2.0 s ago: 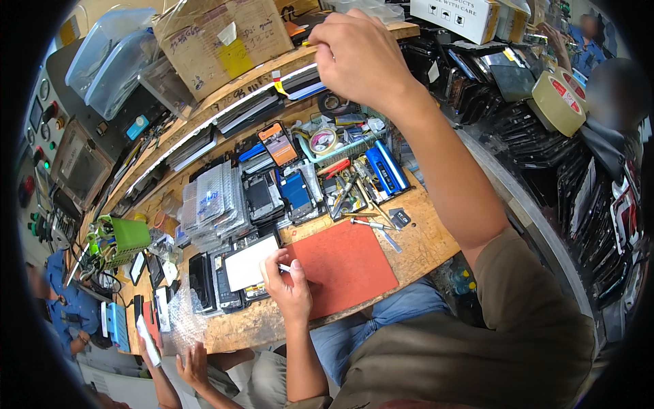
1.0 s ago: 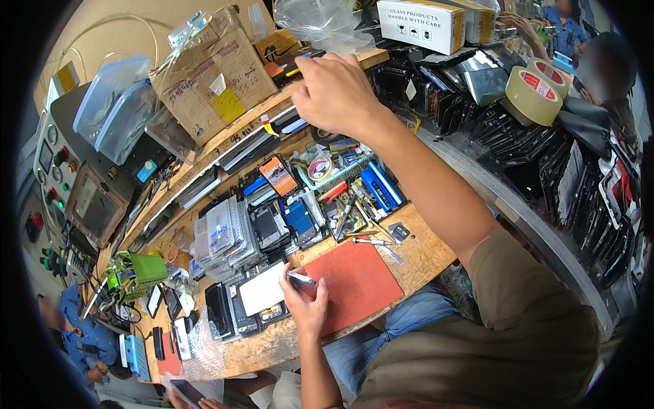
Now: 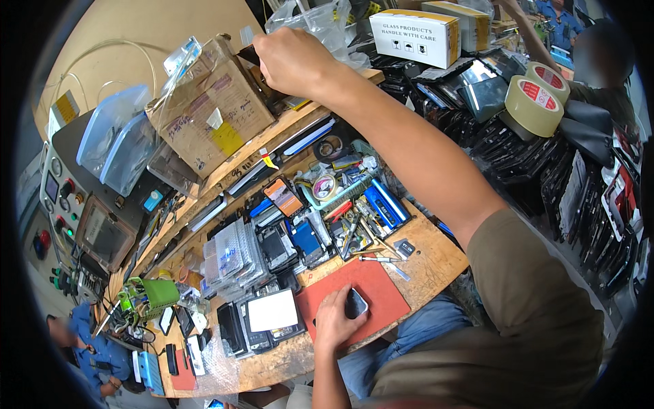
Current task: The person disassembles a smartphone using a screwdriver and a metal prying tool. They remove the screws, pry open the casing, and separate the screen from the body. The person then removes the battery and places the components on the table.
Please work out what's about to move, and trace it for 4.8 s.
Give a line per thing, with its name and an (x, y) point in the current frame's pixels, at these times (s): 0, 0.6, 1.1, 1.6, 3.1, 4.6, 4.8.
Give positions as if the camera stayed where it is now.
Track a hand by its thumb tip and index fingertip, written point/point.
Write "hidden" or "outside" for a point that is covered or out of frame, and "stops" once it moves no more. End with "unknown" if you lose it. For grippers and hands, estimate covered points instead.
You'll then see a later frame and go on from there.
smartphone with black screen and silver edges: (352, 305) (349, 306) (351, 306) (352, 306) (330, 315) (350, 324) (350, 321)
perforated metal tweezers: hidden hidden hidden hidden (406, 263) (375, 289) (378, 290)
flat black phone part: (251, 55) (259, 69) (266, 82) hidden hidden hidden hidden
left hand: (366, 314)/(350, 286) (363, 316)/(345, 289) (366, 315)/(348, 290) (368, 312)/(351, 287) (369, 292)/(370, 286) (376, 315)/(337, 317) (380, 312)/(337, 314)
right hand: (267, 62)/(269, 56) (259, 72)/(250, 56) (268, 128)/(278, 112) (263, 133)/(273, 89) (393, 270)/(385, 267) (350, 317)/(345, 307) (353, 315)/(348, 304)

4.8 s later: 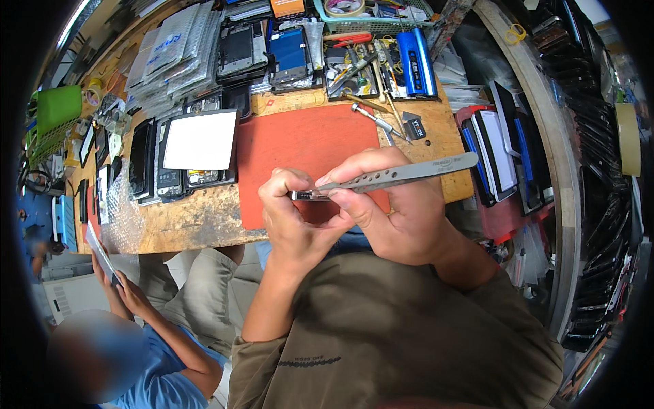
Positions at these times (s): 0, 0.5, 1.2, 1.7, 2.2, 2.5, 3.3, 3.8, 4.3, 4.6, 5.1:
smartphone with black screen and silver edges: (313, 197) (316, 197) (319, 201) (320, 206) (310, 219) (308, 212) (299, 188) (283, 199) (263, 194) (259, 197) (306, 175)
perforated metal tweezers: (399, 175) (398, 177) (402, 170) (457, 129) (431, 134) (446, 126) hidden hidden hidden hidden hidden
left hand: (358, 200)/(299, 181) (359, 200)/(304, 180) (368, 205)/(304, 183) (348, 203)/(295, 189) (349, 219)/(284, 209) (337, 210)/(288, 196) (280, 179)/(280, 175) (267, 196)/(268, 188) (228, 209)/(227, 198) (226, 204)/(222, 199) (188, 132)/(184, 132)
right hand: (334, 197)/(337, 176) (337, 196)/(340, 178) (343, 192)/(348, 181) (414, 136)/(413, 119) (402, 137)/(400, 126) (434, 118)/(428, 107) unknown

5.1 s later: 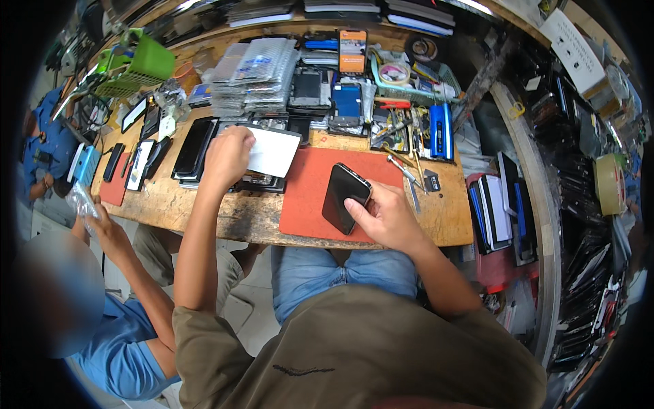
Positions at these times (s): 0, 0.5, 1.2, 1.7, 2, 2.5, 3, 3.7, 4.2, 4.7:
smartphone with black screen and silver edges: (345, 198) (323, 207) (327, 218) (325, 221) (324, 221) (324, 221) (333, 222) (334, 222) (328, 224) (323, 225)
silver precision screwdriver: (405, 172) (405, 172) (402, 221) (396, 228) (386, 228) (380, 226) (382, 225) (379, 224) (372, 224) (368, 225)
left hand: (252, 139)/(247, 139) (313, 222)/(319, 181) (334, 239)/(320, 194) (337, 250)/(318, 197) (337, 251)/(316, 195) (336, 250)/(320, 196) (339, 253)/(324, 198) (339, 257)/(324, 201) (333, 259)/(320, 201) (329, 257)/(316, 196)
right hand: (350, 204)/(355, 198) (376, 186)/(378, 179) (405, 216)/(405, 215) (397, 227)/(401, 224) (386, 228)/(390, 224) (385, 227)/(389, 229) (384, 227)/(390, 224) (380, 225)/(389, 221) (376, 226)/(389, 222) (373, 229)/(384, 222)

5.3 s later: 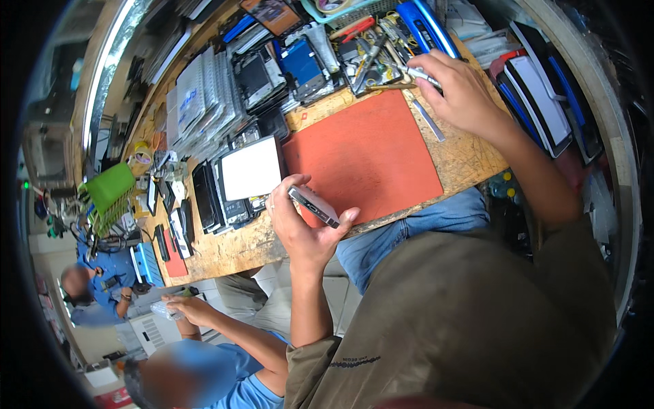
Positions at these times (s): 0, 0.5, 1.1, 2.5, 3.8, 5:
smartphone with black screen and silver edges: (314, 207) (321, 214) (322, 213) (204, 190) stops
left hand: (359, 208)/(301, 178) (363, 215)/(301, 186) (365, 213)/(303, 190) (273, 199)/(269, 202) (268, 226)/(268, 225) (267, 232)/(269, 233)
right hand: (417, 79)/(412, 64) (342, 233)/(311, 210) (372, 239)/(375, 229) (289, 167)/(284, 156) (288, 13)/outside (286, 14)/(294, 6)

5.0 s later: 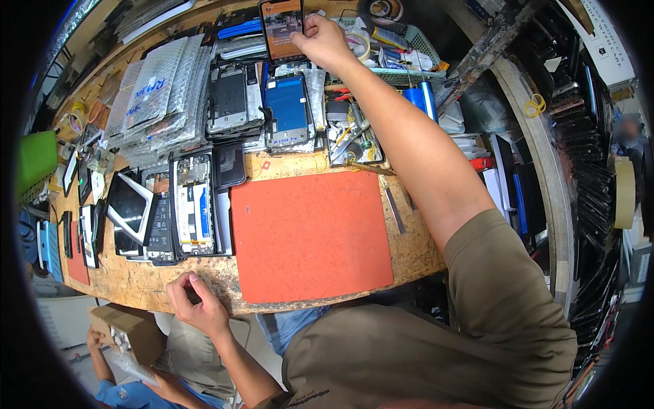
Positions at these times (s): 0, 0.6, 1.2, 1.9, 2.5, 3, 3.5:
left hand: (190, 277)/(191, 278) (190, 276)/(191, 276) (191, 274)/(192, 275) (193, 275)/(195, 276) (200, 239)/(179, 232) (221, 180)/(205, 165) (214, 144)/(217, 133)
right hand: (291, 39)/(301, 33) (294, 33)/(301, 32) (294, 38)/(303, 34) (295, 41)/(301, 33) (303, 22)/(308, 31) (297, 24)/(304, 32) (295, 29)/(301, 33)

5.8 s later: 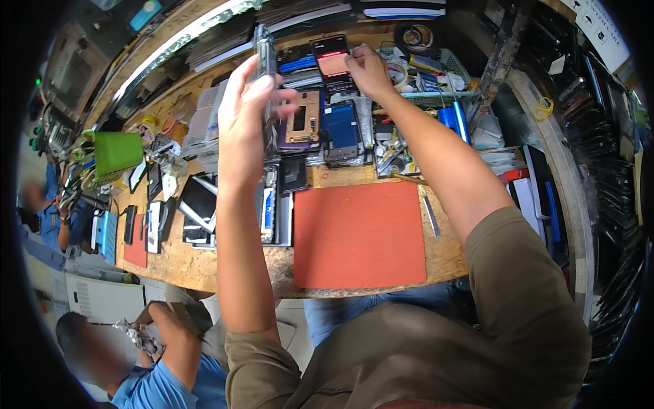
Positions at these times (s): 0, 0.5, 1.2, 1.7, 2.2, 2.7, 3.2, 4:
phone chassis with teal circuit board: (266, 77) (295, 249) (342, 263) (341, 263) (322, 252) (329, 261) (320, 267) (337, 270)
silver phone battery: hidden (296, 242) (342, 276) (346, 277) (379, 235) (399, 251) (409, 250) (346, 280)
left hand: (265, 78)/(266, 59) (276, 254)/(285, 236) (338, 287)/(340, 270) (340, 285)/(341, 273) (318, 271)/(320, 261) (330, 278)/(306, 244) (305, 267)/(301, 249) (338, 279)/(314, 252)
right hand: (345, 56)/(352, 56) (343, 174)/(340, 169) (356, 266)/(349, 255) (360, 263)/(355, 253) (387, 255)/(384, 248) (412, 268)/(414, 243) (418, 268)/(420, 238) (361, 304)/(361, 286)

